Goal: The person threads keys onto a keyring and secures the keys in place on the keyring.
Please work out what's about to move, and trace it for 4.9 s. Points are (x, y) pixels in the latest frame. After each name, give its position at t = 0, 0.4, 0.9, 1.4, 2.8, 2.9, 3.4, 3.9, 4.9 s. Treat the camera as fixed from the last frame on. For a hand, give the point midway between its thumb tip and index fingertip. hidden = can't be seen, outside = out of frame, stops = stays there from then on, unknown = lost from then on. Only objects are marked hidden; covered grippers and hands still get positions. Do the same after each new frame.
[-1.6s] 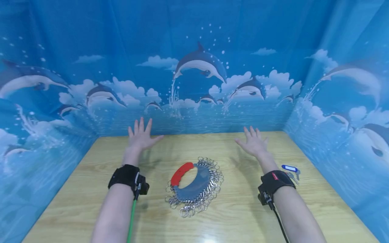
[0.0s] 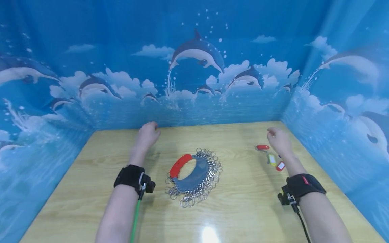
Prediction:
key with blue tag: (288, 159) (288, 159) (287, 157) (286, 158) (283, 150) (278, 151) (257, 150) (248, 154) (243, 160)
left hand: (158, 128) (192, 144) (214, 164) (220, 167) (217, 165) (218, 166) stops
right hand: (268, 131) (290, 150) (289, 161) (288, 163) (284, 144) (280, 143) (258, 142) (250, 146) (243, 152)

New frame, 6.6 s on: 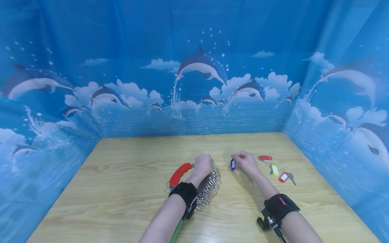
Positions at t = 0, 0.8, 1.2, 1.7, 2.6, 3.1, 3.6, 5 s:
key with blue tag: (233, 164) (231, 169) (231, 169) (230, 169) (225, 172) (226, 171) (224, 170) (214, 167)
right hand: (233, 157) (225, 160) (225, 161) (225, 161) (220, 164) (222, 163) (220, 162) (212, 159)

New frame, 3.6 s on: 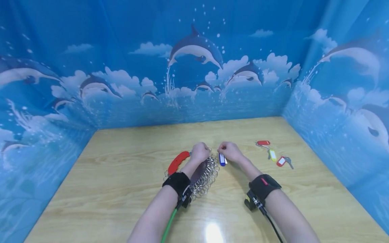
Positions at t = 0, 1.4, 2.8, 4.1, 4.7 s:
key with blue tag: (222, 159) (212, 156) (216, 157) (215, 157) (212, 158)
right hand: (218, 151) (209, 148) stops

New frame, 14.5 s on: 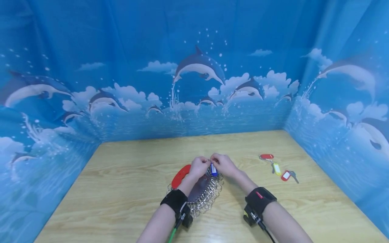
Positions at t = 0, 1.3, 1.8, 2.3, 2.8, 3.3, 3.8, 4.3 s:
key with blue tag: (213, 169) (213, 170) (215, 169) (215, 169) (216, 171) (215, 165) (226, 166) (226, 165)
left hand: (209, 164) (208, 164) (209, 164) (210, 164) (210, 164) (210, 163) (208, 163) (213, 177)
right hand: (210, 161) (209, 162) (211, 161) (212, 161) (211, 163) (214, 159) (224, 160) (242, 153)

